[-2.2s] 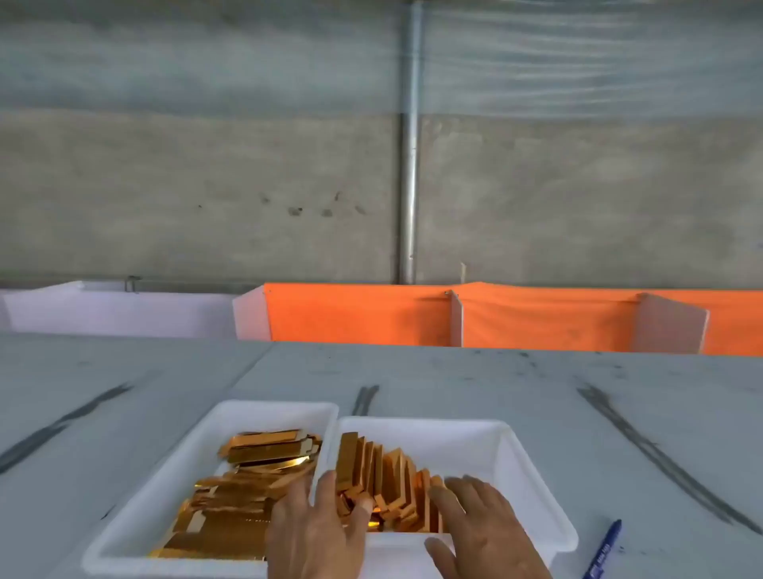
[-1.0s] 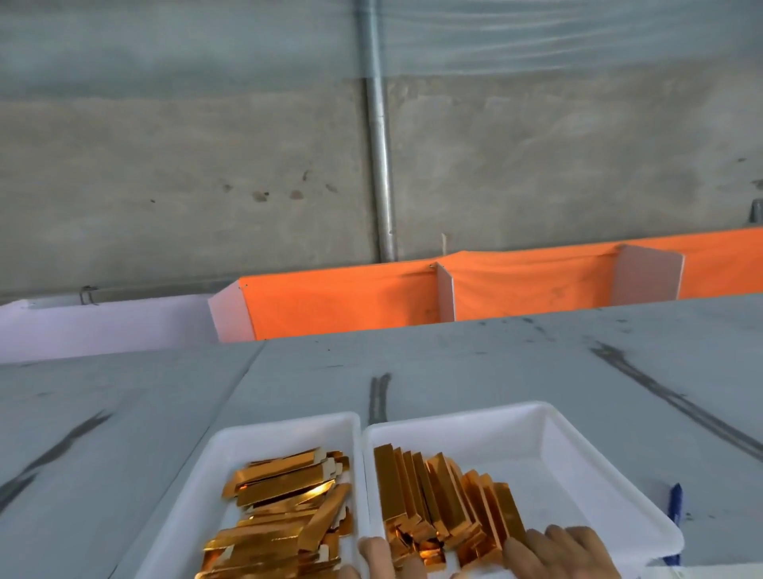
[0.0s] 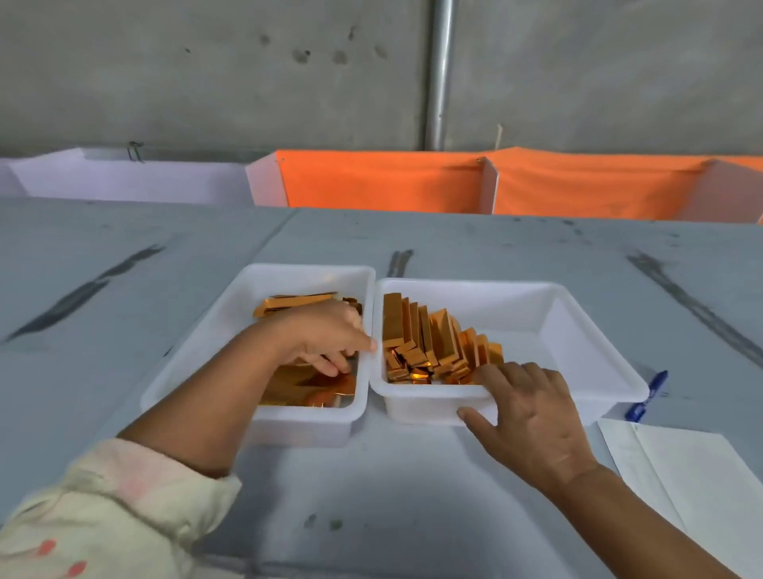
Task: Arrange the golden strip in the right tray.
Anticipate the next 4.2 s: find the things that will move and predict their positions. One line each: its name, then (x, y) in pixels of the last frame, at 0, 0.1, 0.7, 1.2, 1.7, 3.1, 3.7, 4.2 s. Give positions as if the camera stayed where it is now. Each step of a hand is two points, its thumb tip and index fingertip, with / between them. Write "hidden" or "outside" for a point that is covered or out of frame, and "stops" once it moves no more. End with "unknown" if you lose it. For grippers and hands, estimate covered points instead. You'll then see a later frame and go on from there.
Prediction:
left hand: (376, 349)/(368, 347) (347, 352)/(341, 351) unknown

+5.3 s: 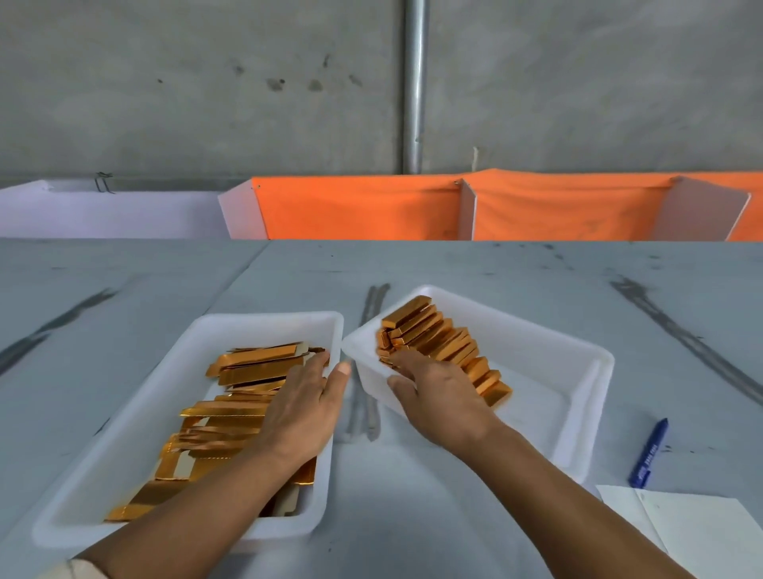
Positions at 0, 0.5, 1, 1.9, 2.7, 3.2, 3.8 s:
white plastic tray: (489, 382) (483, 412) (471, 450) stops
white plastic tray: (227, 430) (236, 440) (254, 441) stops
bunch of golden strips: (441, 346) (441, 346) (441, 346) (466, 415) (482, 455) (495, 464) (517, 470)
left hand: (341, 357)/(330, 343) (361, 358)/(339, 349) (390, 395)/(365, 359) (389, 392)/(359, 350) (404, 393)/(368, 337) (445, 519)/(442, 508) (494, 541)/(482, 522)
right hand: (391, 369)/(386, 353) (406, 429)/(413, 434) (453, 389)/(454, 363) (432, 342)/(451, 337) (418, 375)/(435, 396) (425, 380)/(445, 390) (431, 386)/(451, 399)

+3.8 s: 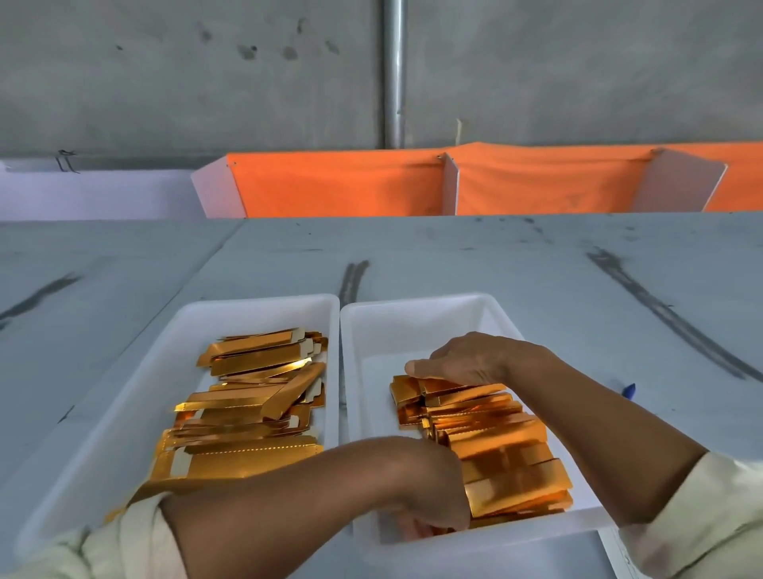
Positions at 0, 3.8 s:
bunch of golden strips: (483, 439) (517, 436)
left hand: (462, 507)/(453, 490) (486, 507)/(487, 430)
right hand: (404, 361)/(426, 373) (425, 350)/(442, 370)

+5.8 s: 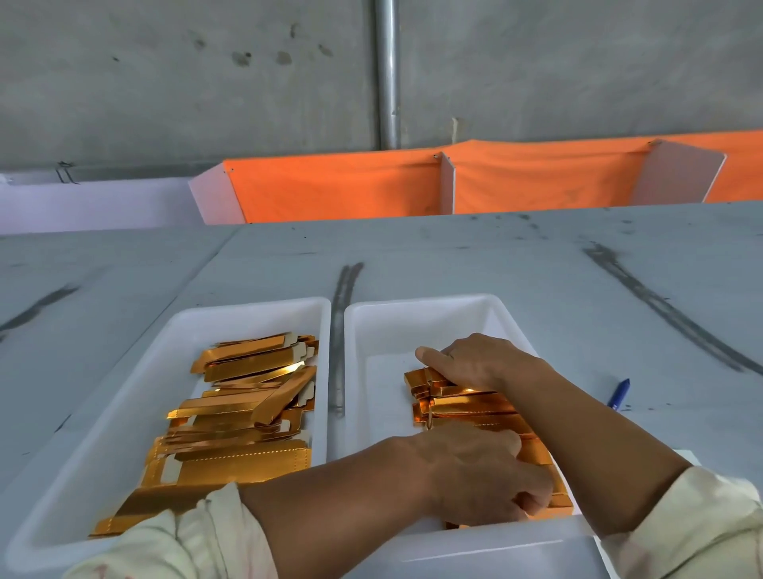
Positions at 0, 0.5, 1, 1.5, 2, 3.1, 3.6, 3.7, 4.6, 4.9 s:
bunch of golden strips: hidden hidden (447, 417) (444, 419) (446, 404) (424, 364) (424, 358) stops
folded golden strip: hidden (478, 512) (478, 512) (478, 512) (478, 512) (478, 512) (478, 512) (478, 512) (481, 384) (462, 343)

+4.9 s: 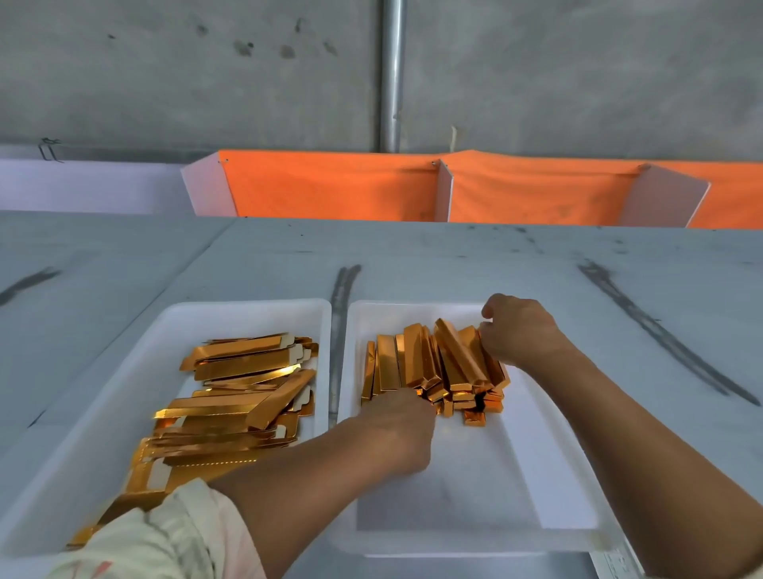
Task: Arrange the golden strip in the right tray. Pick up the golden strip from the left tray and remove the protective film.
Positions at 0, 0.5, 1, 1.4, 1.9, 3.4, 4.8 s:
white plastic tray: (205, 430) (205, 430) (204, 432) (215, 425) stops
golden strip with pale end flap: (281, 398) (281, 398) (281, 398) (281, 398) (281, 398) (296, 382) (327, 299)
left hand: (409, 440)/(421, 427) (438, 428)/(464, 413) (370, 368)/(345, 326) (356, 387)/(354, 336) (358, 377)/(347, 319) (317, 387)/(287, 383) (328, 310)/(328, 306)
right hand: (488, 324)/(487, 322) (489, 341)/(472, 325) (493, 347)/(489, 342) (489, 346)/(483, 342) (487, 349)/(483, 315) (390, 323)/(360, 314) (475, 311)/(460, 309)

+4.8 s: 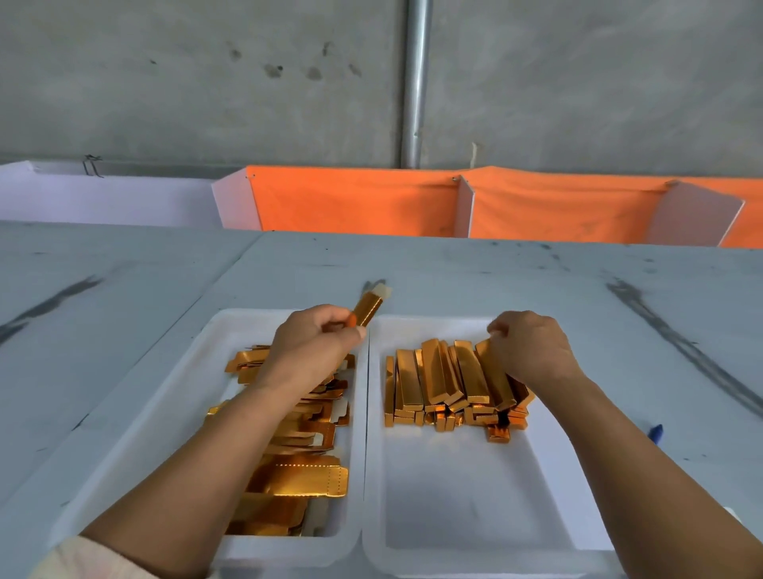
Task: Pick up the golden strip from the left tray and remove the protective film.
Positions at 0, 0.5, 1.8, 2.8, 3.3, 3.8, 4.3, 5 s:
golden strip with pale end flap: (361, 314) (379, 331) (378, 337) (386, 337) stops
left hand: (362, 324)/(362, 320) (380, 343)/(376, 328) (397, 343)/(386, 333) (400, 343)/(389, 337) (403, 345)/(390, 335) stops
right hand: (506, 328)/(490, 326) (413, 307)/(404, 303) (400, 328)/(398, 333) (425, 314)/(404, 316) (407, 318)/(403, 323) (407, 323)/(407, 325) (413, 316)/(408, 320) (424, 318)/(408, 319)

